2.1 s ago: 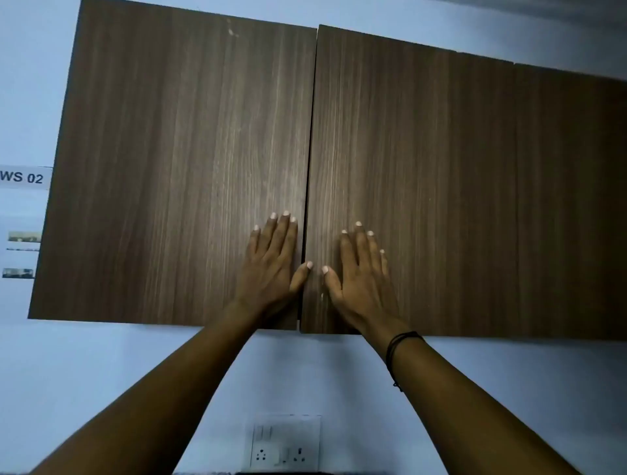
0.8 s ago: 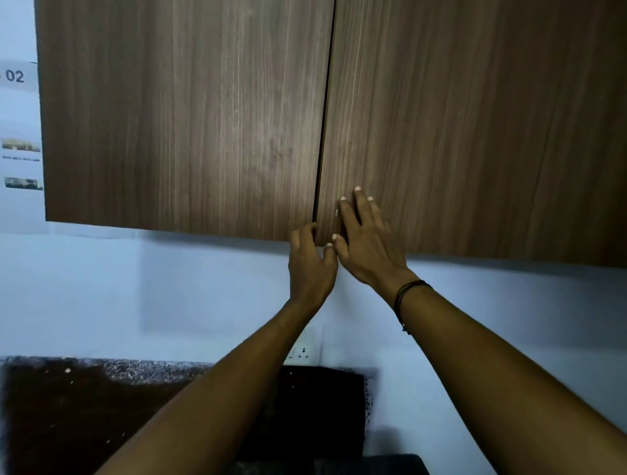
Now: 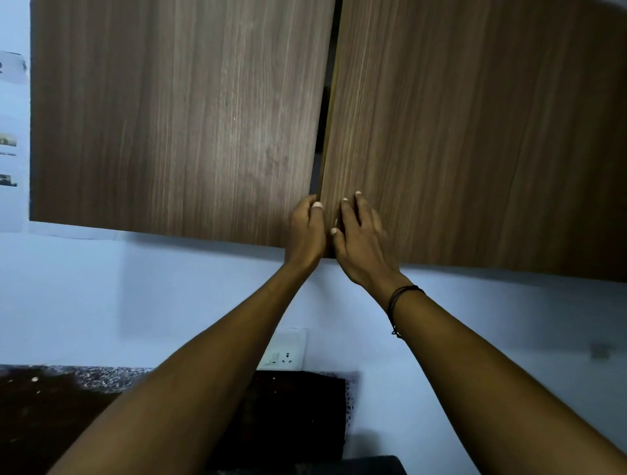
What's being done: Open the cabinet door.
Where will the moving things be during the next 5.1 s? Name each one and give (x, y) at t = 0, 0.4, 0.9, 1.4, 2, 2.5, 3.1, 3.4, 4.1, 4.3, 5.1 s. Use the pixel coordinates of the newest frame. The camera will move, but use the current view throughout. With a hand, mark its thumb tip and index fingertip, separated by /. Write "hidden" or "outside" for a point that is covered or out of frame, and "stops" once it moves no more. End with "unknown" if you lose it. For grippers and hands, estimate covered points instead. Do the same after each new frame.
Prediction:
right wooden cabinet door: (431, 118) (447, 86) (513, 65) outside outside outside outside outside hidden hidden hidden
left wooden cabinet door: (176, 110) (176, 110) (176, 110) (176, 110) (176, 110) (176, 110) (176, 110) (176, 110) (214, 67) (216, 47) outside
left hand: (314, 205)/(322, 201) (345, 170)/(354, 189) (452, 122)/(486, 106) outside outside outside (423, 149)/(422, 116) (315, 148)/(310, 117) (318, 166)/(301, 117) (315, 141)/(303, 84) unknown
right hand: (337, 227)/(347, 201) (377, 180)/(396, 153) (488, 125)/(499, 101) outside outside outside (450, 142)/(444, 133) (328, 148)/(322, 145) (314, 144)/(305, 144) (314, 124)/(301, 130) unknown

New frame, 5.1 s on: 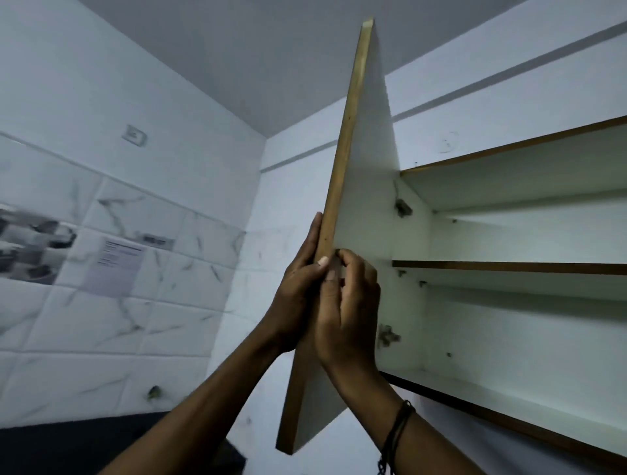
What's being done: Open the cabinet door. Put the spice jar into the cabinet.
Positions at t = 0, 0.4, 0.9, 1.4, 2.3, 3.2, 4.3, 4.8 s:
left wooden cabinet door: (358, 245) (318, 257) (310, 255) (316, 293) stops
left hand: (328, 261)/(324, 218) (235, 259)/(234, 234) (222, 264)/(224, 240) (314, 329)/(321, 310) outside outside outside outside
right hand: (332, 271)/(335, 252) (238, 292)/(244, 255) (237, 296)/(239, 261) (316, 344)/(321, 315) outside outside outside outside

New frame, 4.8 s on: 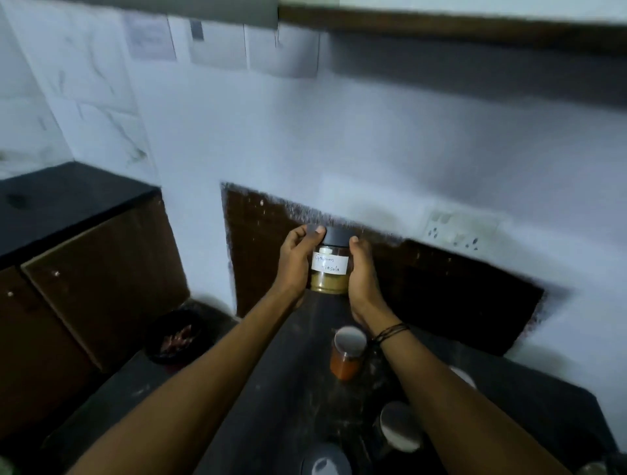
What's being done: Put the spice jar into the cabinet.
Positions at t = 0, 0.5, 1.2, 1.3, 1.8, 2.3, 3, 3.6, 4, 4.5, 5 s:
grey-lidded garam masala jar: (331, 261) outside outside outside outside outside outside stops
grey-lidded black pepper jar: (325, 463) (325, 463) (325, 463) (325, 463) (325, 463) (325, 463) (325, 463) (325, 463) (325, 463) (325, 463) outside
left hand: (322, 235)/(323, 236) outside outside outside outside outside outside (380, 63)/(393, 67) (353, 257)/(362, 251) (331, 415)/(345, 409) (327, 436)/(339, 441)
right hand: (350, 242)/(341, 242) outside outside outside outside outside outside (385, 85)/(370, 88) (358, 265)/(348, 257) (332, 441)/(332, 415) (325, 453)/(338, 441)

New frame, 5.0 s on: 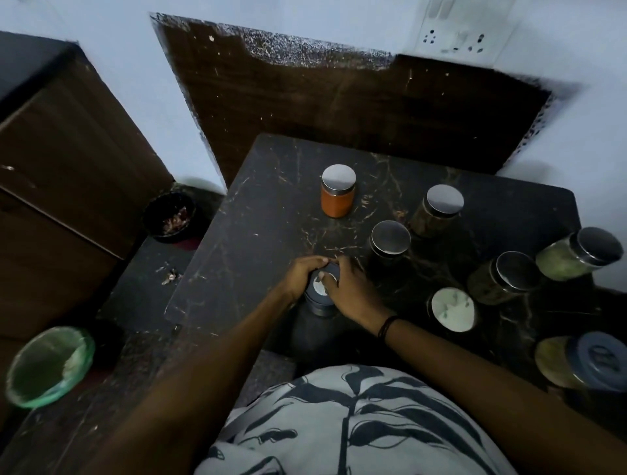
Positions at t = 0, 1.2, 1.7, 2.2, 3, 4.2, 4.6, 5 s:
grey-lidded black pepper jar: (322, 291) (330, 266) (332, 207) outside hidden outside outside outside
left hand: (324, 263)/(335, 266) (310, 243)/(311, 242) (310, 181)/(315, 185) outside unknown
right hand: (323, 274)/(334, 265) (349, 238)/(338, 241) (341, 186)/(334, 179) outside unknown

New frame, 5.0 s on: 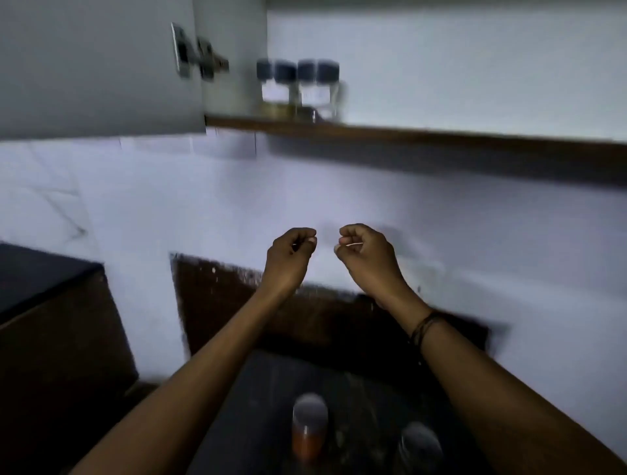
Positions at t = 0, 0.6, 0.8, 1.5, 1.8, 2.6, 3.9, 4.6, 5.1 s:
steel-lidded chilli powder jar: (309, 428) (309, 428) (307, 443) (308, 441) (310, 437) (318, 441) (375, 102) (362, 96) (361, 104)
left hand: (309, 244)/(316, 239) (301, 421)/(306, 419) (292, 428)/(297, 424) (297, 421)/(306, 425) (288, 415)/(296, 427) (312, 413)/(303, 416) (355, 54)/(351, 72) (348, 68)/(351, 73) (355, 101)/(357, 90)
right hand: (340, 248)/(339, 235) (314, 435)/(317, 415) (307, 449)/(320, 426) (294, 451)/(324, 412) (305, 433)/(327, 402) (339, 410)/(337, 405) (401, 64)/(394, 69) (374, 85)/(381, 74) (357, 110)/(367, 89)

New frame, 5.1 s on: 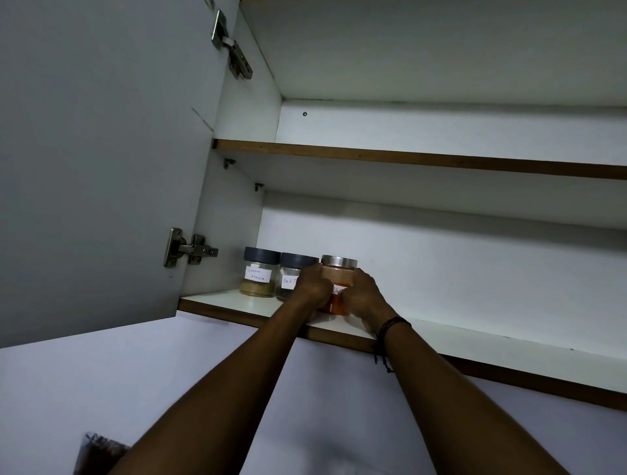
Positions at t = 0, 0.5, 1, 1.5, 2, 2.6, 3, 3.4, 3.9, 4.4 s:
steel-lidded black pepper jar: outside outside outside outside outside outside outside outside (440, 345) (395, 284)
left hand: (331, 285)/(334, 274) (344, 301)/(344, 291) outside outside outside outside outside outside (403, 297)/(407, 294) (373, 268)/(384, 275)
right hand: (333, 294)/(343, 275) (346, 312)/(344, 306) outside outside outside outside outside outside (464, 330)/(475, 316) (418, 278)/(413, 280)

